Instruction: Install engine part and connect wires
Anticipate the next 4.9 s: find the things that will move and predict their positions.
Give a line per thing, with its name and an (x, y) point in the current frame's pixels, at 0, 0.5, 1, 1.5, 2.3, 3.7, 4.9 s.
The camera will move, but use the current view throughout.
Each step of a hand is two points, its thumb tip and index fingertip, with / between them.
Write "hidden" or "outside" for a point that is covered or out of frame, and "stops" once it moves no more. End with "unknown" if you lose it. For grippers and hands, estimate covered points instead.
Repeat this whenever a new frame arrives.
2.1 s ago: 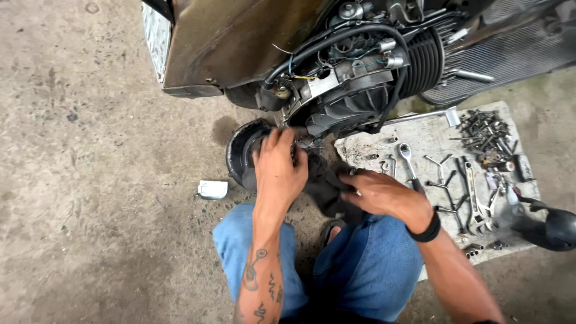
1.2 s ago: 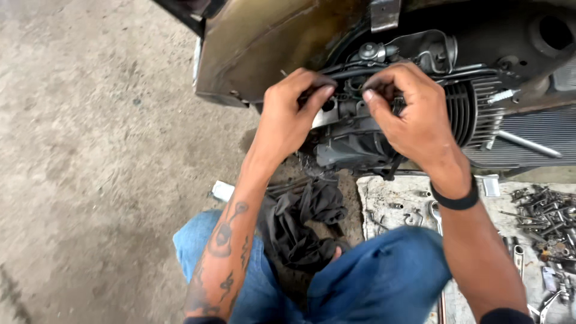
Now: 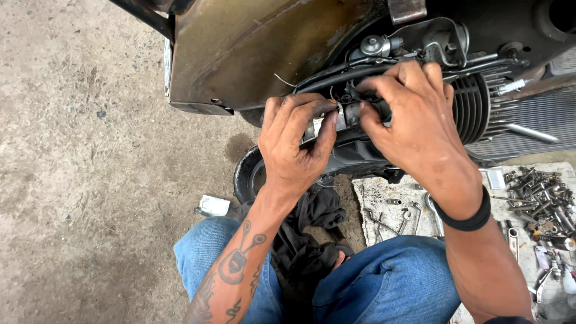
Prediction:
thin green and black wires: (351, 102) (363, 102) (364, 99) (372, 102) (369, 112) (365, 102) (364, 104)
left hand: (332, 108)/(331, 107) (343, 116)/(347, 111) (333, 115)/(341, 111) (346, 123)/(354, 115) (360, 126)/(360, 122) (347, 124)/(348, 102) (356, 112)/(351, 112)
right hand: (363, 107)/(364, 90) (383, 101)/(376, 97) (384, 104)/(381, 76) (391, 105)/(386, 90) (382, 113)/(381, 100) (378, 106)/(382, 100) (371, 106)/(372, 100)

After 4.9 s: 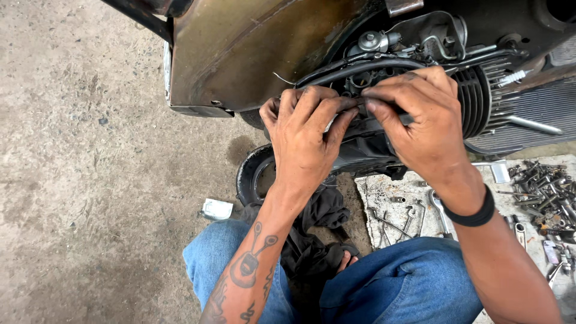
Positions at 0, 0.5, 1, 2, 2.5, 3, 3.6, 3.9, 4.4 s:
thin green and black wires: (362, 100) (366, 102) (367, 103) (372, 101) (374, 98) (373, 103) (376, 97) stops
left hand: (354, 107)/(348, 108) (359, 107)/(358, 108) (357, 107)/(359, 105) (360, 105)/(360, 112) (351, 108)/(365, 86) (362, 102)/(359, 103) (365, 104)/(355, 85) (354, 86)/(365, 97) (361, 89)/(366, 99)
right hand: (369, 101)/(369, 95) (373, 103)/(368, 93) (375, 102)/(373, 97) (377, 104)/(376, 94) (378, 99)/(380, 93) (376, 103)/(374, 98) (381, 102)/(382, 94) stops

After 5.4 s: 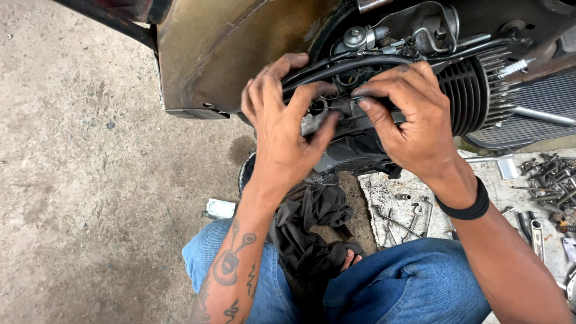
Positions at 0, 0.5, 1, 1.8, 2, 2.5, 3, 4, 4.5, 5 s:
left hand: (333, 112)/(330, 90) (337, 90)/(341, 98) (337, 107)/(335, 111) (337, 94)/(348, 102) (335, 91)/(341, 104) (339, 117)/(335, 112) (330, 115)/(329, 104) (324, 104)/(327, 90) (336, 95)/(340, 106) (347, 107)/(340, 113)

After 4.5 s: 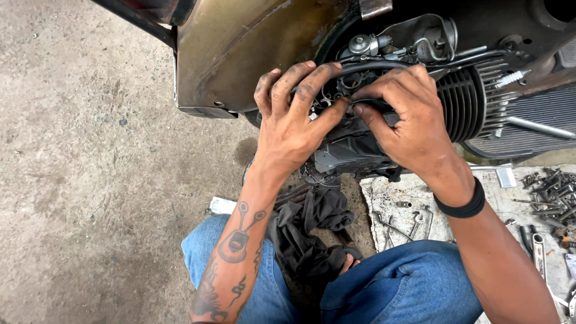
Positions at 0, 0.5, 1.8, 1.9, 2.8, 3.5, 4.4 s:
left hand: (339, 94)/(343, 104) (349, 106)/(343, 111) (335, 108)/(335, 97) (334, 105)/(333, 102) (341, 118)/(340, 116) (335, 89)/(337, 101) (344, 96)/(343, 101)
right hand: (356, 104)/(360, 98) (358, 104)/(360, 96) (357, 104)/(362, 81) (356, 105)/(359, 96) (357, 106)/(357, 103) (354, 102)/(358, 99) (369, 98)/(362, 90)

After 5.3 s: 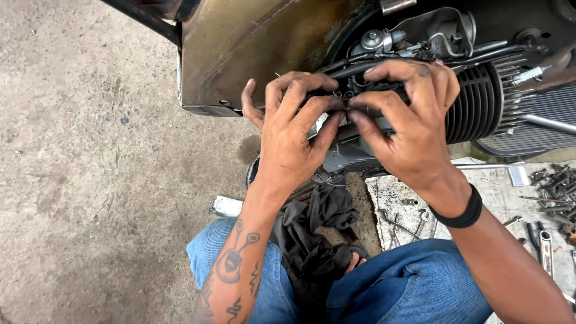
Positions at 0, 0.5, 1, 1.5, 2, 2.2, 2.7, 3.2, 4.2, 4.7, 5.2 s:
thin green and black wires: (348, 108) (359, 101) (365, 97) (364, 99) (363, 97) (363, 97) (365, 98) (366, 99) (368, 100) (368, 99) (367, 106)
left hand: (339, 107)/(340, 109) (344, 105)/(345, 105) (353, 104)/(354, 104) (355, 106)/(356, 103) (353, 102)/(352, 101) (354, 103)/(353, 102) (358, 104)/(351, 107) (358, 105)/(354, 97) (357, 102)/(362, 109) (359, 103)/(354, 114) (360, 108)/(355, 111)
right hand: (351, 107)/(358, 100) (368, 106)/(377, 96) (371, 101)/(376, 94) (367, 102)/(377, 94) (373, 99)/(376, 93) (370, 98)/(376, 95) (371, 100)/(375, 97) (372, 101)/(376, 96) (379, 99)/(378, 104) (371, 100)/(377, 87) (372, 110)/(375, 105)

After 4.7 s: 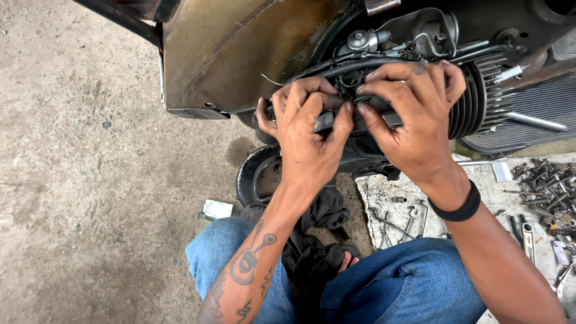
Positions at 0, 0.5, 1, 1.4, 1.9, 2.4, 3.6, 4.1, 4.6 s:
left hand: (346, 104)/(342, 115) (347, 108)/(343, 112) (345, 109)/(345, 109) (336, 109)/(350, 87) (346, 103)/(352, 95) (344, 98)/(340, 106) (338, 88)/(343, 94) (339, 91)/(332, 100) (340, 102)/(333, 108)
right hand: (358, 100)/(364, 88) (360, 110)/(362, 105) (365, 115)/(362, 90) (363, 100)/(368, 95) stops

